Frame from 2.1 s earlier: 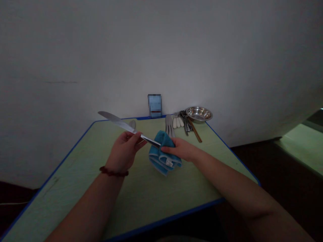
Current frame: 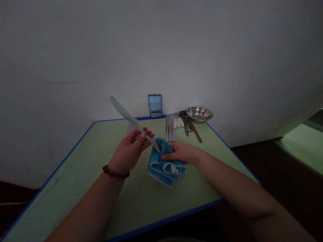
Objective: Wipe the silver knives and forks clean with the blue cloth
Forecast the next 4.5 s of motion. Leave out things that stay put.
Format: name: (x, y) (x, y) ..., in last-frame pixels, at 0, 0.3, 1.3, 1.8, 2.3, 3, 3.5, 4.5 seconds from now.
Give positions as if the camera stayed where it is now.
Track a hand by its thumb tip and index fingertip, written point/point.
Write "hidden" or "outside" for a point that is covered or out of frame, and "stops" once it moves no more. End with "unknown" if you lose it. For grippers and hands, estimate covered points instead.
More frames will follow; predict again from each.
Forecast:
silver table knife: (141, 130) (142, 129) (150, 135) (153, 138) (152, 138) (154, 139) (166, 136) (173, 132)
blue cloth: (165, 163) (165, 164) (162, 165) (163, 163) (163, 163) (163, 162) (164, 150) (169, 139)
left hand: (147, 134)/(147, 131) (149, 136)/(149, 133) (154, 141)/(157, 138) (159, 145)/(163, 141) (152, 137)/(153, 140) (158, 143)/(155, 149) (148, 135)/(148, 138) (173, 157)/(173, 155)
right hand: (161, 159)/(158, 157) (162, 162)/(158, 159) (159, 159)/(158, 159) (159, 156)/(158, 156) (158, 157)/(157, 157) (158, 156)/(158, 157) (163, 140)/(163, 143) (170, 132)/(169, 136)

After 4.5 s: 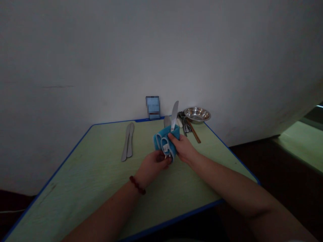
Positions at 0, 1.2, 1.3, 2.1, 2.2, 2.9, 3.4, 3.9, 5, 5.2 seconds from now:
silver table knife: (172, 134) (174, 135) (174, 135) (173, 135) (173, 135) (175, 137) (177, 138) (177, 139) (180, 141) (180, 141)
blue cloth: (167, 141) (169, 139) (169, 139) (168, 139) (168, 139) (171, 135) (174, 133) (175, 131) (182, 126) (183, 126)
left hand: (172, 159)/(172, 157) (172, 167)/(169, 165) (172, 167)/(169, 166) (173, 162)/(173, 161) (172, 162)/(172, 161) (172, 163)/(172, 163) (173, 164)/(172, 165) (173, 165)/(172, 166) (173, 168)/(171, 169) (173, 169)/(172, 170)
right hand: (168, 134)/(167, 138) (172, 130)/(171, 133) (172, 130)/(171, 132) (170, 133)/(170, 134) (171, 132)/(170, 133) (173, 128)/(173, 129) (175, 125)/(175, 127) (178, 123)/(178, 126) (184, 120)/(184, 121) (186, 120)/(184, 120)

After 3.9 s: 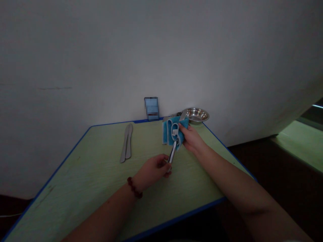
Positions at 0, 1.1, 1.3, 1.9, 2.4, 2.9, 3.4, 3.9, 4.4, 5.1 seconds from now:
silver table knife: (177, 138) (179, 141) (180, 141) (181, 143) (181, 145) (180, 145) (180, 144) (168, 142) (161, 134) (165, 130)
blue cloth: (175, 131) (181, 126) (182, 126) (185, 124) (189, 121) (192, 119) (194, 118) (199, 119) stops
left hand: (173, 165)/(172, 166) (172, 168)/(171, 169) (172, 169)/(172, 170) (172, 171)/(171, 172) (171, 172)/(171, 173) (170, 169)/(169, 172) (170, 169)/(169, 171) (164, 157)/(164, 161) (162, 148)/(161, 151) (163, 142)/(162, 145)
right hand: (177, 123)/(177, 126) (184, 120)/(183, 121) (185, 120)/(183, 120) (188, 118)/(187, 118) (192, 116)/(191, 116) (195, 116)/(195, 114) (199, 115)/(198, 115) (204, 116)/(202, 115) stops

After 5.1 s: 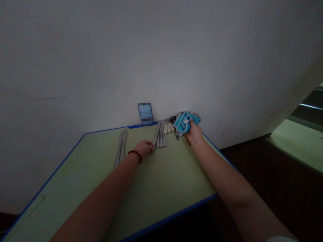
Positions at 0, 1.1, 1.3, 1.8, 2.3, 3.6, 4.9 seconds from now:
left hand: (154, 146)/(155, 149) (156, 143)/(156, 143) stops
right hand: (190, 119)/(189, 119) (189, 119)/(188, 119) (189, 120)/(188, 119) (188, 120)/(187, 119) (188, 120)/(187, 119) (187, 122)/(186, 121) (185, 123)/(183, 122)

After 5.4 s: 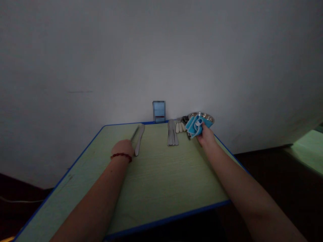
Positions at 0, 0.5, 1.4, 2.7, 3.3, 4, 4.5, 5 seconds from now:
blue cloth: (197, 126) (197, 125) (191, 126) (175, 132) (172, 136) (174, 135) (175, 135) (177, 133)
silver table knife: (131, 140) (129, 140) (149, 127) (171, 131) (175, 133) (177, 135) stops
right hand: (201, 122)/(200, 121) (201, 121)/(199, 121) (196, 122)/(195, 120) (180, 129)/(177, 130) (175, 133)/(173, 133) (177, 130)/(175, 132) (178, 129)/(176, 131) (179, 128)/(177, 129)

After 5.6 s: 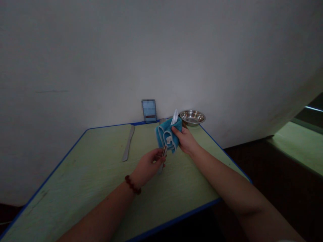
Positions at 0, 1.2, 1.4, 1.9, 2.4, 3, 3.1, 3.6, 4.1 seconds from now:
blue cloth: (169, 134) (173, 130) (174, 130) (178, 127) (181, 125) (186, 123) (187, 123) (180, 124) (171, 133)
silver table knife: (169, 138) (170, 138) (171, 138) (173, 138) (174, 140) (172, 142) (169, 142) (162, 134) (163, 134)
left hand: (166, 158)/(168, 154) (164, 159)/(168, 155) (164, 159)/(168, 156) (164, 161)/(167, 157) (164, 162)/(167, 158) (164, 162)/(167, 159) (164, 161)/(167, 157) (162, 154)/(163, 150) (163, 154)/(164, 149)
right hand: (172, 128)/(170, 129) (176, 124)/(175, 125) (177, 123)/(177, 125) (180, 120)/(180, 122) (184, 119)/(184, 120) (190, 116)/(189, 117) (190, 116)/(189, 117) (181, 122)/(180, 120) (173, 128)/(171, 128)

